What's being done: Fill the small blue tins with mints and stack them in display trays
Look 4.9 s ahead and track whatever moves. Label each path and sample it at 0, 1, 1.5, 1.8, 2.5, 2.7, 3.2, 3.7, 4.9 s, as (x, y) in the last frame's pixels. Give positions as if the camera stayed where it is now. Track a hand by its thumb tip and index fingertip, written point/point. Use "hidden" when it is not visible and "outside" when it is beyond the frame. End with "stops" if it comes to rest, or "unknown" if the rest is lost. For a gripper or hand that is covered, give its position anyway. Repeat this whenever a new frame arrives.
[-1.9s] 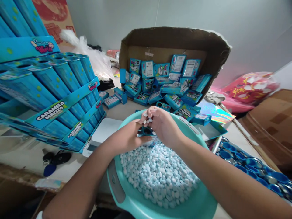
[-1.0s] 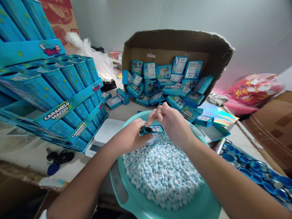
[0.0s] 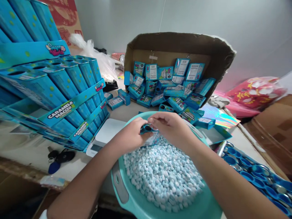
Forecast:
small blue mint tin: (151, 132) (148, 124) (150, 131) (148, 134) (150, 136) (152, 134) (151, 135) (148, 139) (149, 139)
handful of blue and white mints: hidden hidden (162, 123) (153, 124) (151, 130) hidden hidden hidden hidden
left hand: (154, 132)/(153, 126) (149, 125)/(148, 117) (155, 136)/(154, 128) (156, 140)/(154, 129) (157, 141)/(156, 122) (156, 140)/(152, 128) (155, 141)/(152, 129) (154, 135)/(151, 132) (150, 135)/(149, 131)
right hand: (150, 118)/(150, 126) (136, 168)/(134, 155) (153, 115)/(155, 120) (151, 110)/(153, 113) (154, 107)/(147, 120) (153, 109)/(146, 115) (159, 129)/(159, 133) (153, 130)/(152, 133) (150, 132)/(151, 135)

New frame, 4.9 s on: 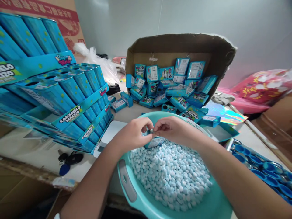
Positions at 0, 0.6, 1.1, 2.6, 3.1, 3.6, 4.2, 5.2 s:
left hand: (154, 135)/(153, 132) (157, 142)/(156, 132) (155, 141)/(156, 133) (155, 146)/(155, 135) (130, 151)/(132, 145) outside outside (41, 145)/(42, 135)
right hand: (154, 132)/(155, 135) (159, 124)/(160, 122) (155, 131)/(154, 132) (153, 141)/(156, 134) (155, 141)/(153, 134) unknown

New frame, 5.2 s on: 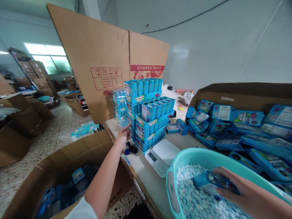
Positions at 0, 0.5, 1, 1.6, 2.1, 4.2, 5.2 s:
small blue mint tin: hidden hidden (213, 182) (211, 182) (212, 172) (170, 142) (170, 141)
left hand: (131, 129)/(131, 125) (125, 133)/(125, 133) unknown

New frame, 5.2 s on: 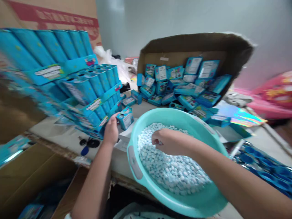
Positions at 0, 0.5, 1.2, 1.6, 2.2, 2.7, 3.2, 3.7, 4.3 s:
small blue mint tin: (125, 119) (125, 119) (125, 119) (125, 119) (127, 117) (150, 112) (151, 108) (155, 111) (148, 108)
left hand: (114, 116)/(121, 113) (112, 116)/(120, 112) (97, 122)/(108, 114) (51, 159)/(61, 136) (131, 125)/(122, 113) (145, 119)/(157, 115) (149, 116)/(161, 111) (154, 120)/(167, 119) (146, 117)/(159, 113)
right hand: (161, 146)/(157, 148) (155, 145)/(158, 147) (163, 126)/(163, 128) (158, 128)/(159, 128) (146, 121)/(145, 124) (163, 110)/(158, 115) (167, 107)/(158, 111) (164, 108)/(155, 109) (165, 107)/(157, 117)

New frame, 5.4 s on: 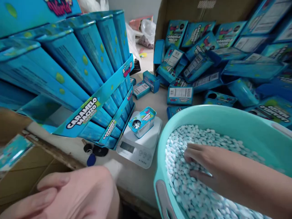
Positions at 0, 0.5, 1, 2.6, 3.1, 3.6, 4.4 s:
small blue mint tin: (142, 122) (142, 122) (139, 121) (141, 121) (141, 121) (141, 122) (157, 123)
right hand: (190, 173)/(183, 169) (192, 166)/(196, 173) (191, 151)/(191, 152) (192, 170)/(189, 163) (192, 169)/(186, 167) (195, 172)/(195, 172) (198, 174)/(198, 172)

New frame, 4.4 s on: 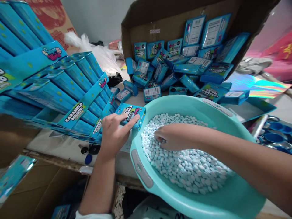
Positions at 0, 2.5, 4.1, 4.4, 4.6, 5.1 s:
small blue mint tin: (131, 116) (121, 118) (126, 117) stops
left hand: (128, 124)/(138, 118) (124, 125)/(112, 110) (127, 125)/(123, 117) (124, 122)/(108, 104) (112, 119)/(98, 104) (79, 120)/(87, 113)
right hand: (165, 145)/(165, 145) (161, 138)/(163, 140) (164, 146)/(162, 145) unknown

